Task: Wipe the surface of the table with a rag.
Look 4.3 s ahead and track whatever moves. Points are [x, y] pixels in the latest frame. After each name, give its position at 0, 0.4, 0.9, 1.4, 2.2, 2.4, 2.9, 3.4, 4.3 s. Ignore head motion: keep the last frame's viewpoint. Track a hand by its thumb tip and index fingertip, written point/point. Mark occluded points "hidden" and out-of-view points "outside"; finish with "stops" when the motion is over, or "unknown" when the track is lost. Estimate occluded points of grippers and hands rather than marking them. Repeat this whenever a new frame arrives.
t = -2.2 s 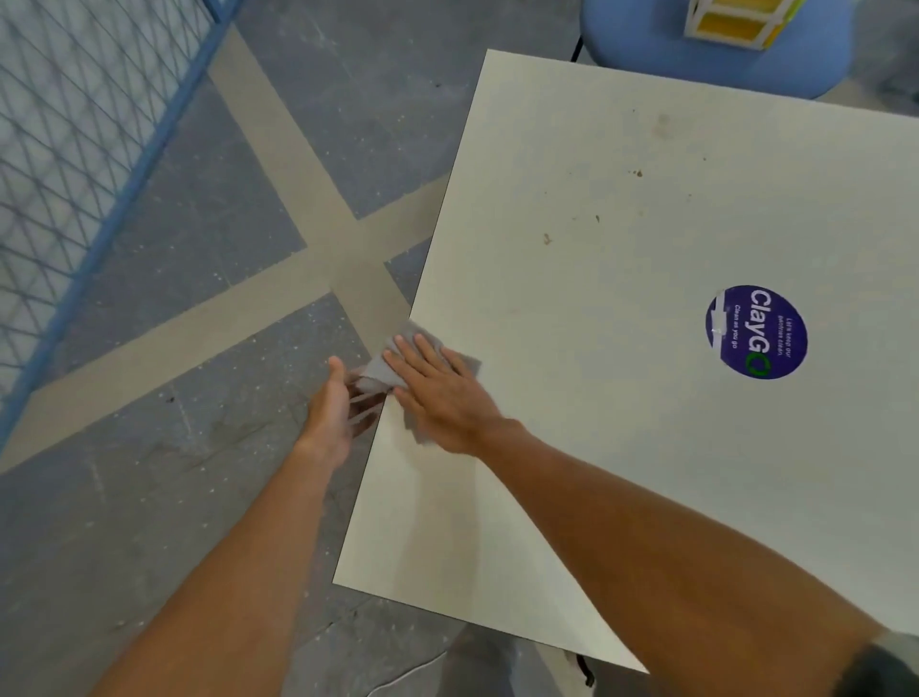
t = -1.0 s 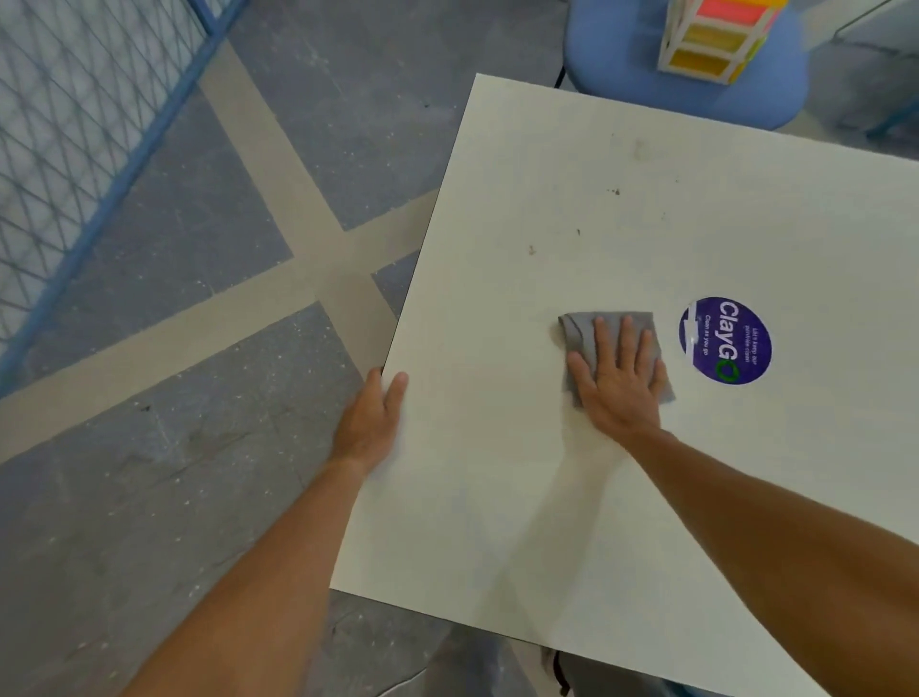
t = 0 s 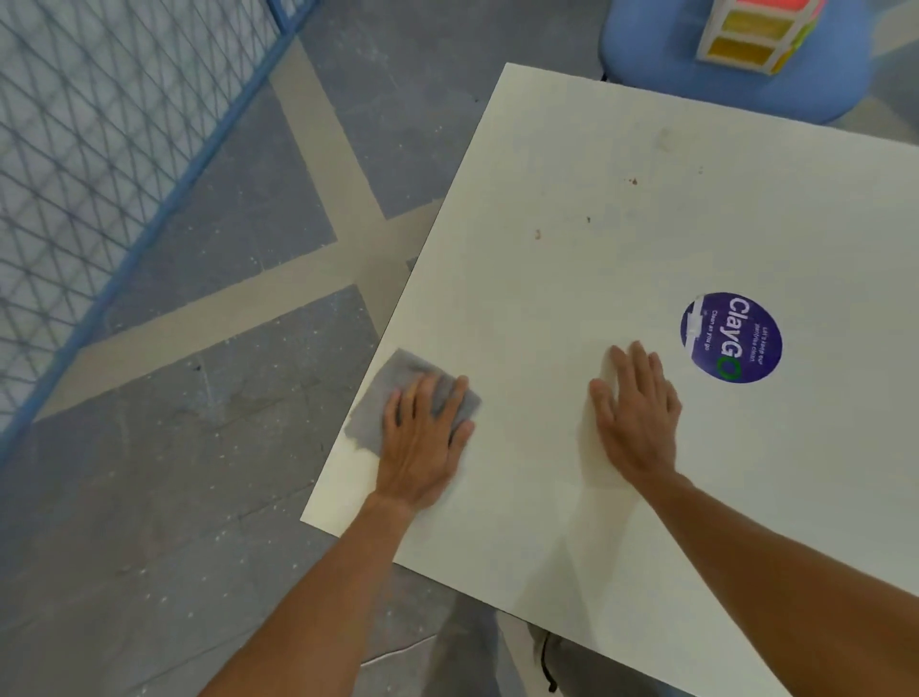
gray folded rag: [411, 407] [433, 417] [498, 369] [534, 307] [546, 325] [479, 248] [547, 266] [580, 301] [580, 278]
left hand: [460, 422]/[454, 383] [479, 426]/[480, 390] [535, 376]/[525, 342] [572, 323]/[573, 289] [571, 358]/[591, 326] [511, 258]/[512, 225] [572, 292]/[591, 265] [602, 334]/[625, 305] [596, 310]/[617, 276]
right hand: [602, 383]/[618, 352] [631, 388]/[635, 352] [672, 358]/[681, 324] [683, 339]/[697, 324] [669, 303]/[694, 289] [687, 309]/[697, 286] [701, 318]/[707, 296] [694, 328]/[715, 298] [708, 341]/[744, 306]

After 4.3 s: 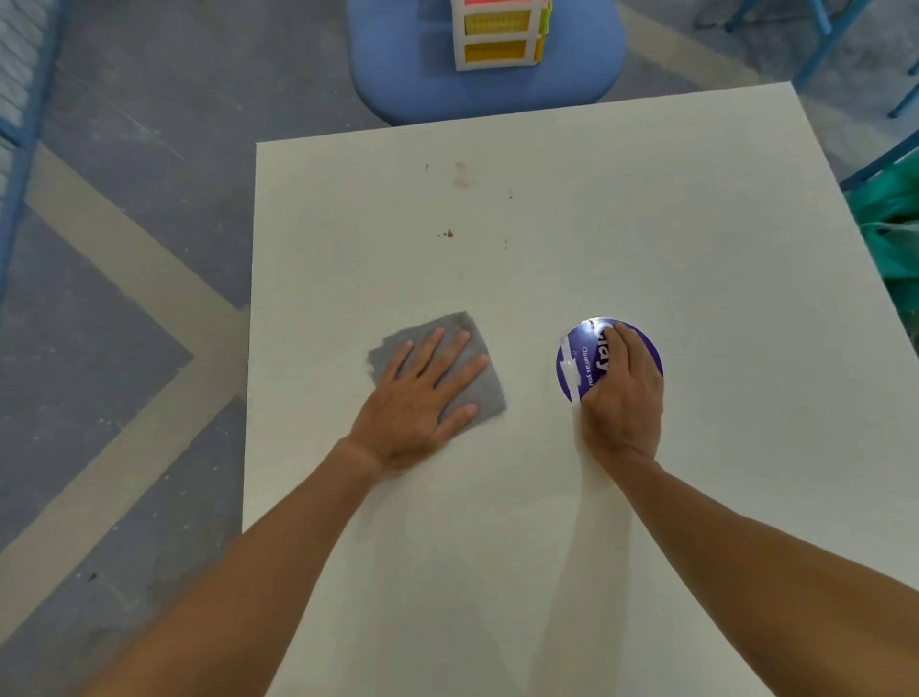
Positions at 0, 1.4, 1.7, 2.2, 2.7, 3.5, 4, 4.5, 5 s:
gray folded rag: [438, 377] [427, 492] [317, 418] [310, 361] [342, 339] [356, 319] [459, 416] [572, 440] [651, 450]
left hand: [469, 406]/[476, 355] [466, 520]/[461, 454] [366, 405]/[332, 366] [355, 373]/[347, 323] [373, 372]/[387, 321] [400, 334]/[389, 287] [506, 444]/[487, 380] [596, 414]/[581, 381] [640, 447]/[617, 434]
right hand: [593, 379]/[611, 331] [545, 444]/[562, 385] [541, 450]/[562, 401] [473, 399]/[520, 362] [480, 389]/[513, 353] [524, 415]/[545, 376] [647, 488]/[657, 426] [810, 516]/[787, 451] [781, 508]/[780, 470]

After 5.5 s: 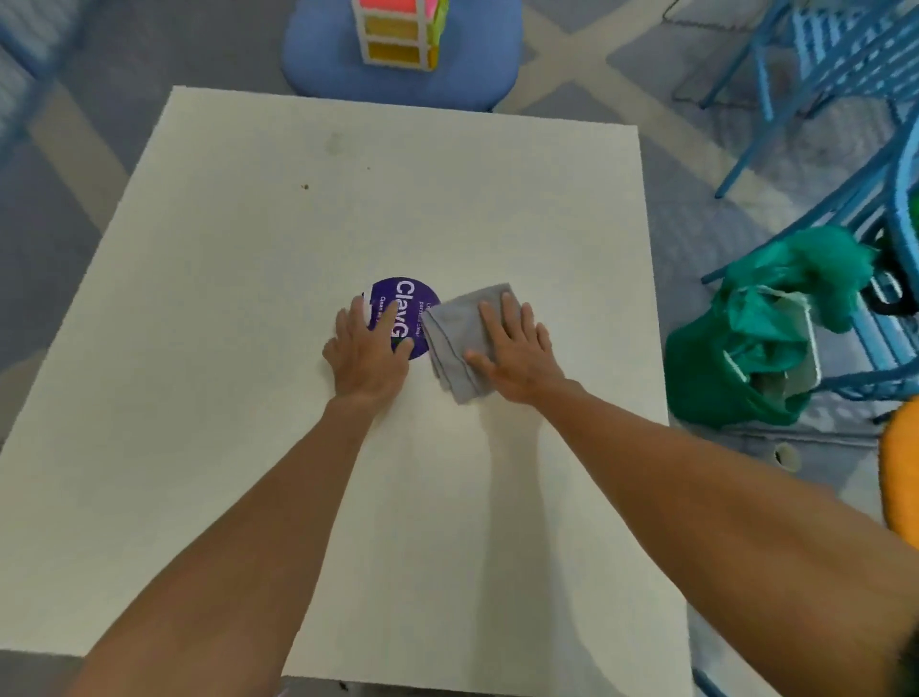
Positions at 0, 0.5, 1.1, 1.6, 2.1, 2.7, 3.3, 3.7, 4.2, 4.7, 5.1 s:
gray folded rag: [472, 342] [543, 295] [542, 290] [511, 249] [458, 189] [422, 169] [389, 181] [388, 205] [333, 171] [322, 228] [346, 159]
left hand: [404, 338]/[389, 304] [409, 336]/[390, 298] [407, 332]/[386, 295] [411, 335]/[359, 293] [408, 264]/[335, 262] [370, 252]/[309, 252] [363, 258]/[310, 264] [317, 290]/[287, 298] [296, 304]/[264, 310] stops
right hand: [466, 352]/[488, 302] [547, 304]/[515, 266] [532, 316]/[511, 264] [490, 266]/[475, 231] [436, 217]/[419, 180] [423, 190]/[386, 175] [396, 202]/[361, 197] [392, 231]/[358, 218] [328, 188]/[300, 176] [317, 250]/[284, 239] [333, 178]/[313, 158]

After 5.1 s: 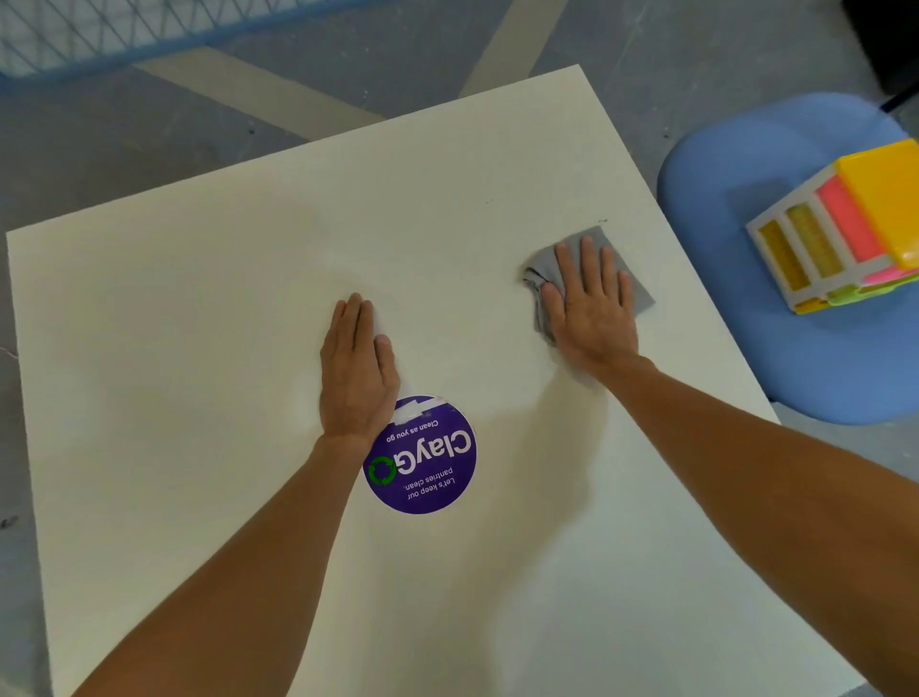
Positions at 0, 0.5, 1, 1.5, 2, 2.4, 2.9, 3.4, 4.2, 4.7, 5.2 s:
gray folded rag: [586, 285] [456, 278] [527, 263] [557, 229] [560, 240] [624, 261] [635, 253] [541, 298] [506, 298] [508, 288] [470, 220]
left hand: [377, 335]/[362, 303] [374, 336]/[355, 302] [375, 333]/[358, 299] [380, 314]/[365, 284] [383, 300]/[371, 271] [398, 304]/[379, 271] [425, 304]/[414, 270] [335, 266]/[365, 270] [466, 303]/[467, 293] [429, 275]/[427, 236] [496, 228]/[468, 192]
right hand: [550, 288]/[568, 248] [427, 290]/[425, 249] [489, 264]/[510, 225] [522, 225]/[552, 192] [526, 242]/[545, 205] [589, 253]/[619, 223] [601, 253]/[619, 218] [512, 302]/[512, 265] [545, 274]/[535, 244] [608, 273]/[604, 238] [602, 263]/[605, 231]

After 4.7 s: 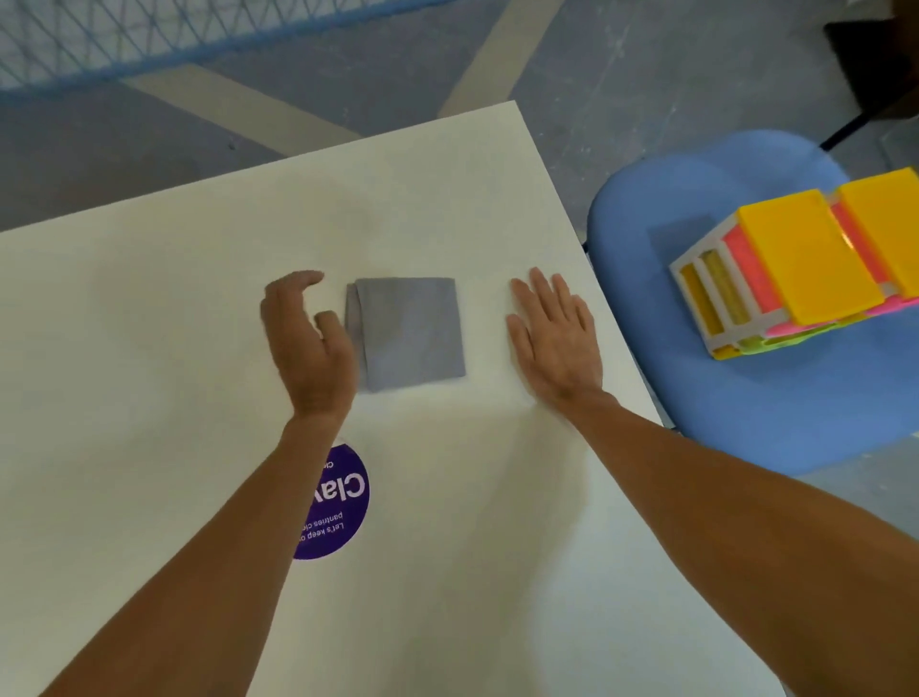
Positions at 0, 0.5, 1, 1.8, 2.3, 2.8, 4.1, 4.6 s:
gray folded rag: [408, 332] [388, 257] [453, 204] [445, 146] [500, 151] [360, 182] [560, 491] [612, 539]
left hand: [320, 320]/[321, 280] [414, 266]/[389, 228] [473, 222]/[465, 182] [463, 157]/[458, 127] [511, 167]/[514, 136] [391, 194]/[363, 159] [531, 467]/[535, 424] [443, 494]/[432, 435]
right hand: [520, 316]/[521, 279] [516, 305]/[524, 271] [532, 280]/[526, 266] [509, 287]/[515, 262] [515, 286]/[518, 263] [564, 268]/[564, 242] [636, 467]/[638, 431] [542, 526]/[575, 467]

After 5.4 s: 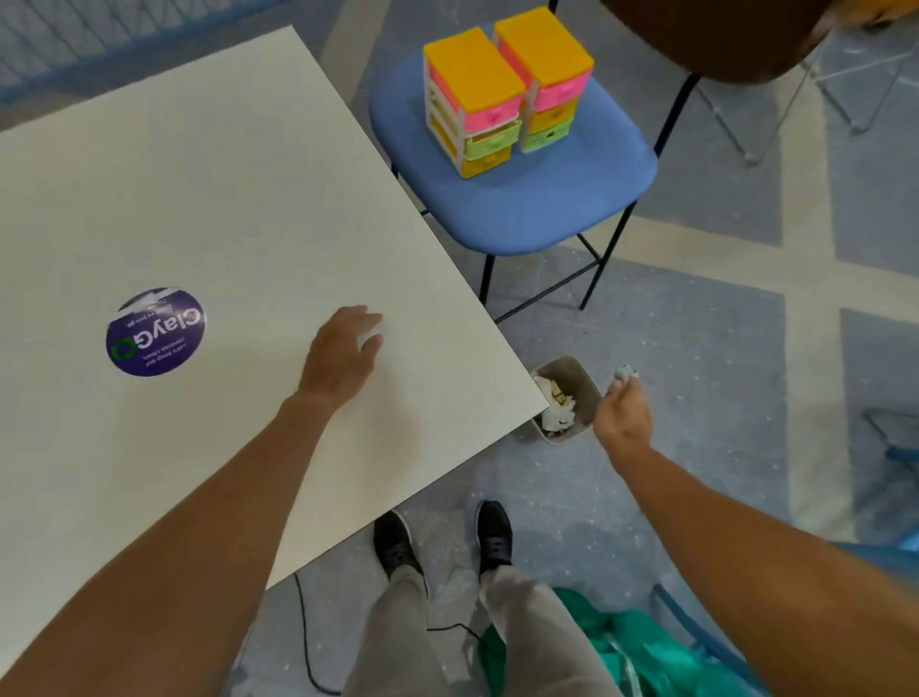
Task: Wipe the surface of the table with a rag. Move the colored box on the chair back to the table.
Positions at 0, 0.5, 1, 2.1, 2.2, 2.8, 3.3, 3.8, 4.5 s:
gray folded rag: [626, 378] [542, 335] [375, 388] [537, 169] [541, 186] [545, 195] stops
colorful mini drawer box with yellow top: [472, 102] [472, 102] [472, 102] [472, 102] [472, 102] [475, 98] [446, 87] [245, 162] [48, 324]
left hand: [375, 337]/[379, 318] [403, 379]/[405, 374] [326, 384]/[337, 374] [450, 161]/[452, 163] [446, 148]/[448, 150] [450, 70]/[448, 102] [431, 75]/[440, 100] [200, 155]/[231, 180] outside/[24, 345]
right hand: [620, 382]/[617, 380] [553, 306]/[576, 296] [364, 333]/[379, 368] [525, 178]/[548, 166] [502, 198]/[528, 184] [514, 89]/[506, 89] [479, 75]/[470, 89] [277, 147]/[274, 163] [68, 328]/[58, 330]

